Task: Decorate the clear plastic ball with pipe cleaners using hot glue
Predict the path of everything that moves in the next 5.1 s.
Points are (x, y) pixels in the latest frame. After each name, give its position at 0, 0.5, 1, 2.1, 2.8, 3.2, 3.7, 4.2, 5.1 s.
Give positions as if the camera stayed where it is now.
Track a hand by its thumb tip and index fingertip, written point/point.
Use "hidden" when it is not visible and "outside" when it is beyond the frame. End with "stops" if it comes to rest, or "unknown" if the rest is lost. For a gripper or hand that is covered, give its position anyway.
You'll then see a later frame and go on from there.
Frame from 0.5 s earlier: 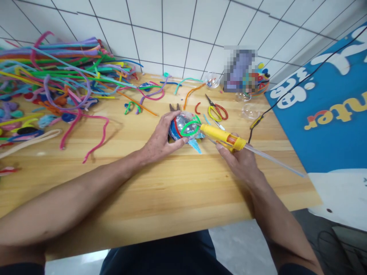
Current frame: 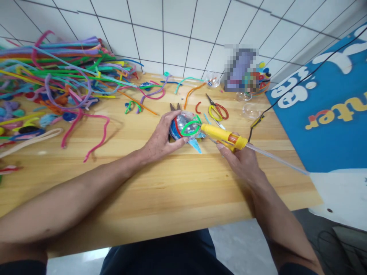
yellow hot glue gun: (225, 137) (226, 137) (225, 137) (227, 136) (226, 136) (235, 121) (211, 109) (210, 100) (216, 126)
clear plastic ball decorated with pipe cleaners: (186, 126) (185, 127) (185, 126) (186, 127) (185, 127) (185, 125) (183, 118) (178, 110) (177, 109)
left hand: (187, 141)/(183, 112) (188, 142)/(183, 113) (188, 141)/(183, 112) (188, 141)/(183, 112) (188, 141)/(183, 112) (187, 139)/(182, 111) (185, 132)/(180, 105) (179, 123)/(174, 97) (179, 124)/(174, 94)
right hand: (217, 144)/(218, 142) (217, 145)/(218, 142) (217, 145)/(218, 141) (218, 144)/(219, 142) (217, 144)/(217, 140) (221, 128)/(221, 132) (201, 112)/(203, 124) (200, 101)/(201, 111) (207, 131)/(205, 124)

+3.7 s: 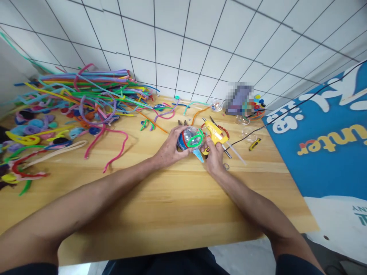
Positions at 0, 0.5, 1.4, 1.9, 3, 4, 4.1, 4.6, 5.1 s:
yellow hot glue gun: (216, 133) (215, 126) (219, 147) (219, 142) (218, 136) (217, 134) stops
clear plastic ball decorated with pipe cleaners: (191, 138) (187, 131) (186, 130) (187, 130) stops
left hand: (191, 150)/(189, 128) (186, 142)/(184, 120) (186, 143)/(185, 119) (187, 143)/(185, 119) (186, 146)/(189, 122) stops
right hand: (207, 135)/(207, 145) (206, 126)/(206, 133) (210, 151)/(209, 144) (209, 147)/(208, 144) (217, 140)/(212, 148) (217, 138)/(214, 147) (216, 137)/(214, 147) (217, 137)/(215, 147) (215, 136)/(212, 145)

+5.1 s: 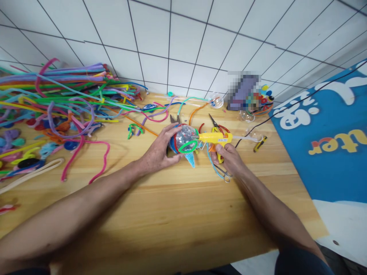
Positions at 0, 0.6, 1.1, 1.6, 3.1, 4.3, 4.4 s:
yellow hot glue gun: (217, 139) (217, 139) (219, 139) (219, 137) (219, 139) (221, 154) (216, 161)
right hand: (216, 145)/(212, 152) (216, 145)/(212, 153) (217, 146)/(212, 153) (218, 143)/(213, 152) (217, 144)/(214, 154) (211, 160)/(211, 160) (207, 165)/(208, 160)

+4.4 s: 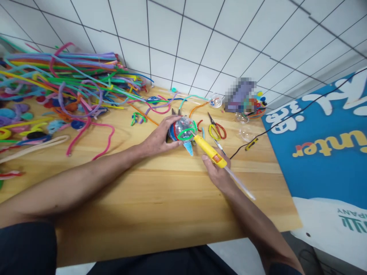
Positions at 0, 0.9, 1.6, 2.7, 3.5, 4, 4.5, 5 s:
yellow hot glue gun: (210, 152) (210, 162) (201, 158) (219, 148) (211, 148) stops
right hand: (202, 155)/(203, 151) (202, 160)/(203, 155) (200, 161)/(198, 153) (210, 157)/(209, 152) (204, 158)/(204, 167) stops

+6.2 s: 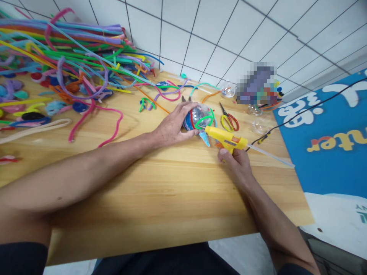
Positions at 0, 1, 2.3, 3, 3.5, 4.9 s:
right hand: (221, 148)/(221, 160) (221, 147)/(217, 156) (221, 147)/(219, 158) (218, 148)/(218, 159) (218, 148)/(220, 158) (216, 151)/(212, 147)

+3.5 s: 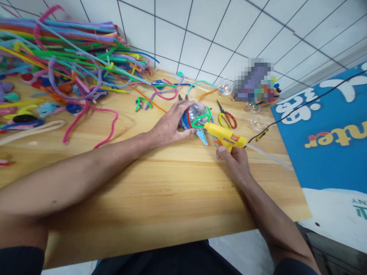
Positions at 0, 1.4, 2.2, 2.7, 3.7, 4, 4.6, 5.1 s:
yellow hot glue gun: (225, 136) (221, 143) (222, 140) (225, 137) (232, 134) stops
right hand: (215, 146)/(218, 156) (213, 150)/(210, 146) (214, 148)/(209, 145) (216, 145)/(213, 143) (221, 141)/(218, 142) (221, 141)/(216, 142) stops

